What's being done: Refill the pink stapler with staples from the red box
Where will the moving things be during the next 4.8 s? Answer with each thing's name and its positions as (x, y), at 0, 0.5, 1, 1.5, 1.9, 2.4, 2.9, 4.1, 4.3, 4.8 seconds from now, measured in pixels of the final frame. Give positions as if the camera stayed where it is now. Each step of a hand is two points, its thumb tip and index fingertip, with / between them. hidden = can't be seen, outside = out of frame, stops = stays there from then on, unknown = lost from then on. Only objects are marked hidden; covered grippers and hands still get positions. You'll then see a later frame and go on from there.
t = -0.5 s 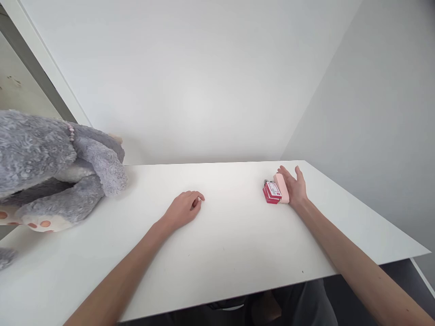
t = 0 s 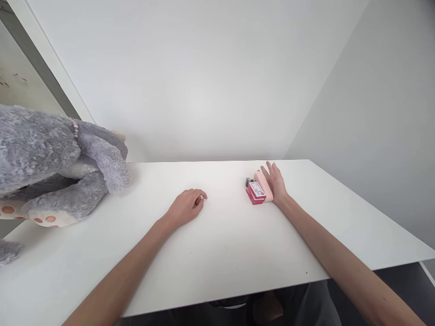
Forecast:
pink stapler: (264, 185) (229, 194) (227, 198) (227, 199) (225, 197) (229, 192) stops
red and white staple box: (256, 189) (221, 201) (218, 203) (218, 203) (218, 203) (220, 205) (216, 208) (194, 181) (197, 183) (190, 186)
red and white staple box: (256, 195) (221, 208) (217, 209) (217, 210) (217, 210) (219, 212) (221, 212) (187, 185) (193, 190) (190, 191)
red and white staple box: (256, 200) (221, 213) (217, 215) (217, 215) (217, 215) (218, 216) (223, 216) (184, 188) (191, 195) (189, 194)
black metal staple remover: (248, 181) (212, 184) (202, 182) (176, 182) (172, 183) (162, 186) stops
left hand: (203, 199)/(206, 202) (201, 199)/(206, 189) (202, 199)/(209, 189) (190, 193)/(182, 185) (189, 190)/(182, 178) (221, 219)/(227, 197) (222, 222)/(222, 205) (196, 180)/(190, 179) (200, 187)/(192, 180) (187, 190)/(188, 184)
right hand: (273, 164)/(267, 159) (231, 172)/(225, 165) (226, 178)/(217, 172) (221, 187)/(216, 176) (221, 190)/(215, 180) (226, 184)/(224, 175) stops

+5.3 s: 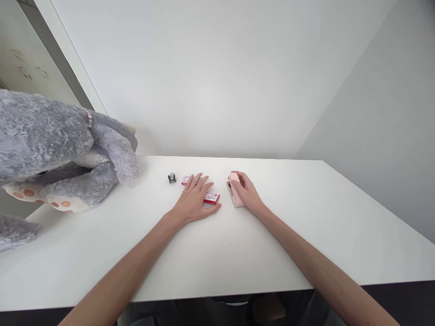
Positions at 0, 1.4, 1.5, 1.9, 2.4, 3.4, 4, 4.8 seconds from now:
pink stapler: (235, 189) (228, 194) (228, 193) (224, 189) (224, 192) (224, 193) stops
red and white staple box: (211, 197) (181, 196) stops
red and white staple box: (186, 181) (170, 188) stops
left hand: (219, 205)/(216, 187) (214, 192)/(216, 189) (215, 193)/(217, 191) (216, 196)/(219, 197) (219, 197)/(219, 199) (221, 197)/(220, 198) (224, 202)/(220, 201) (226, 205)/(224, 201)
right hand: (233, 181)/(231, 174) (224, 190)/(220, 183) (225, 190)/(220, 183) (228, 187)/(223, 183) (224, 192)/(222, 187) (226, 192)/(222, 187) (229, 184)/(223, 184) (229, 185)/(220, 184)

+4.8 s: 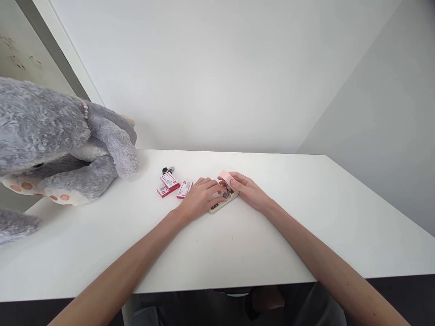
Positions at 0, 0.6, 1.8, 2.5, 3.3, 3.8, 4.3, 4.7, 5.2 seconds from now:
pink stapler: (225, 190) (224, 190) (224, 194) (232, 178) (223, 177) (222, 175) (222, 175) (221, 174) (224, 171)
left hand: (226, 199)/(225, 195) (226, 199)/(224, 195) (223, 191)/(223, 194) (224, 191)/(222, 193) (223, 190)/(221, 192) (223, 188)/(220, 190) (219, 184)/(217, 181) (204, 182)/(204, 171) (209, 188)/(209, 169)
right hand: (230, 179)/(221, 178) (230, 180)/(221, 179) (230, 183)/(222, 183) (234, 174)/(231, 169) (230, 179)/(226, 169) (224, 194)/(222, 188) (224, 191)/(223, 190) (226, 184)/(227, 185) (228, 181)/(229, 180)

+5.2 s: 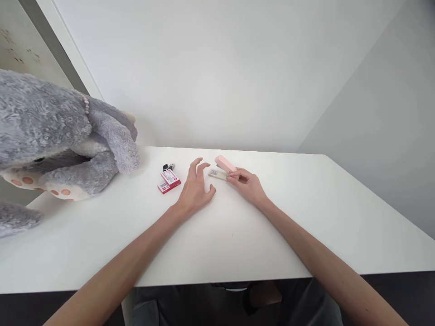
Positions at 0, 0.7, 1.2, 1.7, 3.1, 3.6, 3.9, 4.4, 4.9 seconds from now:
pink stapler: (224, 168) (227, 166) (192, 166) stops
red and white staple box: hidden (209, 184) (224, 189) (219, 195) (216, 184) (217, 185) (217, 186) (224, 179) (230, 186)
strip of silver staples: hidden hidden (226, 173) (234, 171) (231, 175) (228, 179) (226, 182) (233, 172) (233, 171)
left hand: (209, 185)/(210, 167) (209, 183)/(213, 173) (229, 194)/(231, 182) (225, 201)/(224, 184) (220, 190)/(219, 174) (222, 190)/(220, 174) (223, 190)/(221, 175) (220, 186)/(216, 176) (224, 189)/(219, 179)
right hand: (228, 178)/(229, 178) (230, 176)/(231, 176) (227, 180)/(225, 181) (232, 172)/(233, 175) (232, 176)/(230, 179) (229, 182)/(226, 184) (226, 185)/(224, 186) (232, 173)/(231, 177) (234, 171)/(233, 174)

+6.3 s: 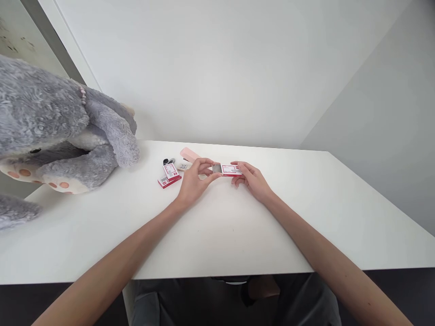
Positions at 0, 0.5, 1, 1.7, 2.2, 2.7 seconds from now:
red and white staple box: (230, 169) (231, 173) (231, 174) (230, 180) (220, 183) (214, 186)
left hand: (222, 174)/(214, 165) (221, 173)/(222, 167) (223, 172)/(224, 170) (228, 178)/(227, 173) (217, 178)/(218, 178) (216, 188)/(222, 188)

